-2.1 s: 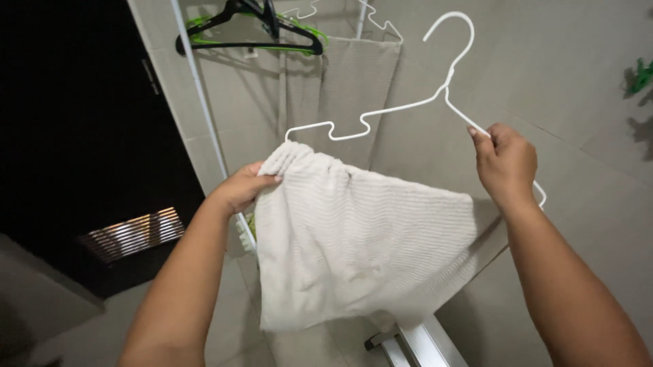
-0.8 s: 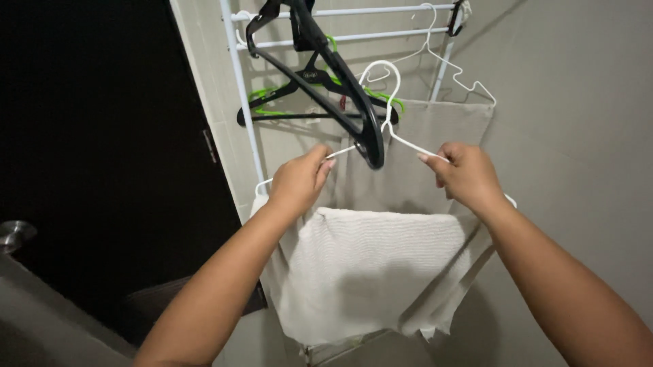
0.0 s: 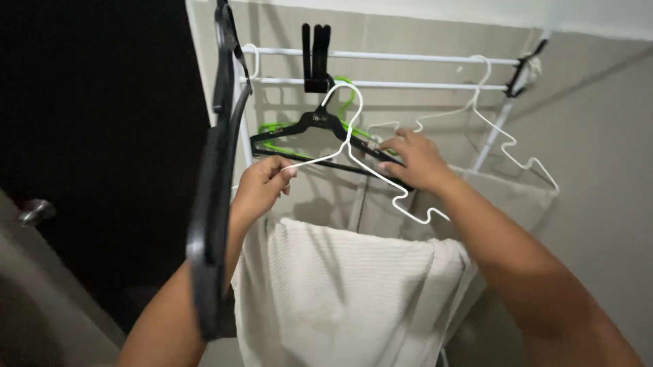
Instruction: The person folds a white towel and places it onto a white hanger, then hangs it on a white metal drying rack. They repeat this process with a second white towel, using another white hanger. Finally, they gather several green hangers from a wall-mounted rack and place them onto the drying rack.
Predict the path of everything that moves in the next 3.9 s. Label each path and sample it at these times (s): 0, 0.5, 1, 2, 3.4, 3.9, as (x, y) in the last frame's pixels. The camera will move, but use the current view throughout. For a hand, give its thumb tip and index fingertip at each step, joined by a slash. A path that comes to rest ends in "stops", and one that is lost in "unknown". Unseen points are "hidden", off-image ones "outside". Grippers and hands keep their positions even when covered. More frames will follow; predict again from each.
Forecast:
white ribbed towel: (342, 296) (341, 272) (359, 257) (351, 251) (366, 240) (383, 225)
white wire hanger: (345, 183) (343, 164) (360, 141) (352, 129) (374, 119) (385, 106)
black plastic hanger: (326, 141) (353, 134) (417, 134) (403, 123) (424, 115) (430, 116)
lime green hanger: (337, 138) (365, 133) (438, 134) (435, 115) (455, 111) (455, 111)
left hand: (293, 170)/(293, 175) (290, 157)/(288, 164) (309, 136)/(308, 143) (300, 125)/(299, 129) (325, 114)/(324, 118) (336, 103)/(332, 106)
right hand: (383, 167)/(384, 149) (403, 152)/(399, 136) (476, 149)/(476, 136) (472, 134)/(482, 131) (455, 128)/(469, 113) (422, 123)/(431, 114)

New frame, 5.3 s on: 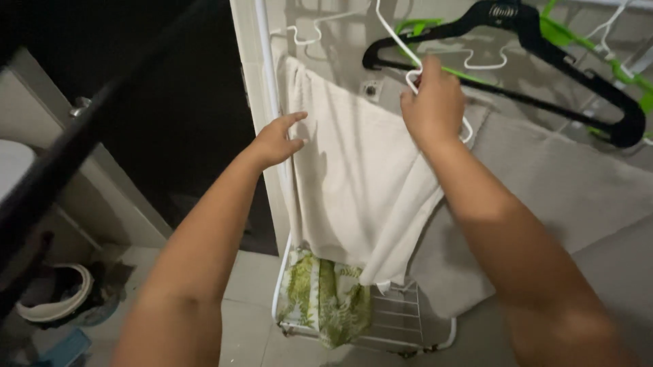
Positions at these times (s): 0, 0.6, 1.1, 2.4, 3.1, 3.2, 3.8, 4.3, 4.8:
white ribbed towel: (357, 173) (367, 190) (369, 160) (445, 230) stops
left hand: (302, 145)/(303, 114) (308, 207)/(310, 166) (299, 237)/(311, 205) outside unknown
right hand: (404, 91)/(420, 73) (351, 189)/(349, 165) (332, 221)/(338, 199) outside unknown

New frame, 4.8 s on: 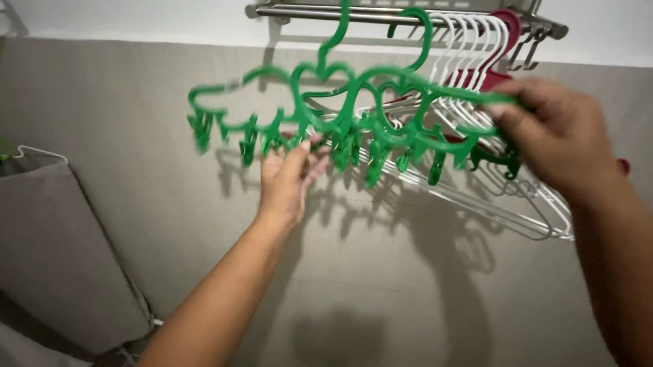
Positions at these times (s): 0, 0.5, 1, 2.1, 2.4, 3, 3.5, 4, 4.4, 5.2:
green clip hanger: (332, 110) (319, 159) (321, 166) (269, 189) (249, 199) (260, 225) (285, 233) (282, 220) (276, 207) (213, 229)
green clip hanger: (400, 117) (400, 117) (392, 114) (328, 159) (298, 172) (262, 188) (296, 188) (297, 193) (292, 164) (237, 192)
white wire hanger: hidden hidden hidden (402, 123) (387, 104) (356, 124) (346, 131) (355, 127) (343, 121) (336, 98)
left hand: (305, 145)/(309, 136) (304, 160)/(304, 149) (310, 174)/(310, 159) (259, 202)/(257, 183) (235, 211)/(237, 195) (243, 201)/(271, 175) (272, 183)/(273, 164) (279, 174)/(285, 160) (258, 155)/(267, 146) (206, 164)/(223, 165)
right hand: (496, 112)/(487, 104) (441, 193)/(442, 175) (475, 124)/(484, 108) (418, 166)/(421, 156) (391, 167)/(389, 169) (356, 210)/(359, 199) (382, 152)/(384, 144) (385, 188)/(405, 161) (378, 170)/(380, 176) (391, 157)/(402, 154)

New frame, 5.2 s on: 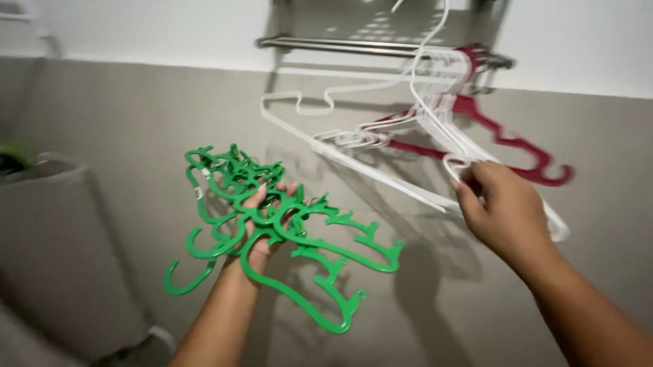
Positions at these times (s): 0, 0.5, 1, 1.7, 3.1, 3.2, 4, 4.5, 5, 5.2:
green clip hanger: (260, 250) (163, 292) outside outside outside outside outside outside outside outside
green clip hanger: (286, 214) (176, 264) outside outside outside outside outside outside outside outside
white wire hanger: (403, 127) (237, 157) (18, 154) (39, 107) outside stops
left hand: (261, 185)/(277, 187) (140, 248)/(148, 250) outside outside outside outside outside outside outside outside
right hand: (460, 187)/(469, 184) (310, 187)/(317, 185) (127, 143)/(132, 146) (126, 113)/(131, 114) outside outside outside outside outside outside

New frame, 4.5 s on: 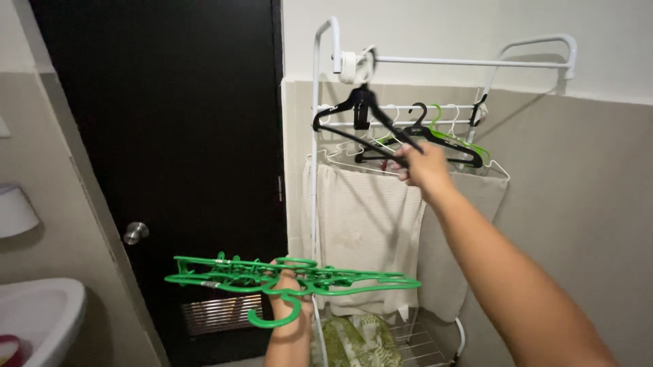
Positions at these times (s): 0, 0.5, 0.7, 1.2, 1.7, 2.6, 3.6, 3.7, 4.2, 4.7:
green clip hanger: (291, 283) (306, 285) (309, 281) (329, 270) (368, 271) (402, 238) (377, 232) (377, 230) (377, 234) (377, 245)
green clip hanger: (296, 272) (311, 274) (315, 270) (334, 261) (373, 263) (405, 231) (381, 225) (381, 222) (380, 226) (380, 237)
black plastic hanger: (365, 120) (408, 112) (419, 102) (435, 137) (484, 185) (488, 158) (436, 158) (437, 156) (425, 150) (398, 162)
left hand: (287, 260)/(285, 261) (299, 262)/(298, 261) (305, 260)/(305, 258) (321, 251)/(323, 250) (365, 251)/(366, 256) (398, 219)/(398, 221) (379, 222)/(376, 220) (379, 221)/(378, 220) (375, 222)/(373, 221) (376, 233)/(373, 233)
right hand: (404, 146)/(399, 152) (444, 133)/(451, 134) (454, 120)/(463, 123) (492, 186)/(490, 191) (544, 219)/(538, 222) (556, 174)/(548, 176) (489, 158)/(483, 161) (492, 156)/(486, 160) (478, 147)/(474, 150) (443, 187)/(445, 184)

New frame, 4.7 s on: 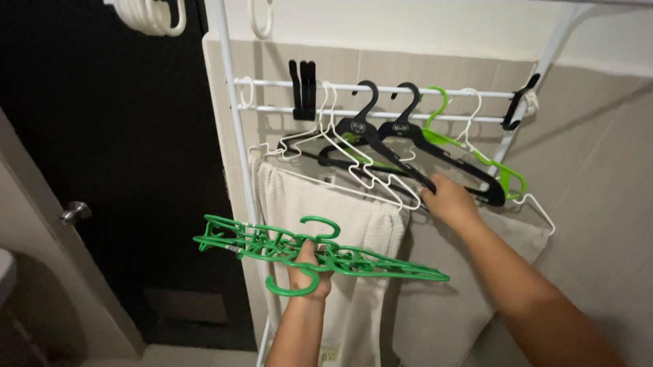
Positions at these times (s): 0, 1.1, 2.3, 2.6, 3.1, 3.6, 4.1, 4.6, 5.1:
green clip hanger: (311, 258) (327, 282) outside outside hidden outside outside outside outside
green clip hanger: (318, 248) (339, 276) outside outside hidden outside outside outside outside
black plastic hanger: (359, 148) (381, 128) (381, 128) (381, 128) hidden hidden hidden hidden hidden
left hand: (313, 242)/(311, 240) (339, 271)/(333, 263) outside outside unknown
right hand: (420, 189)/(427, 184) (389, 277)/(395, 251) outside unknown

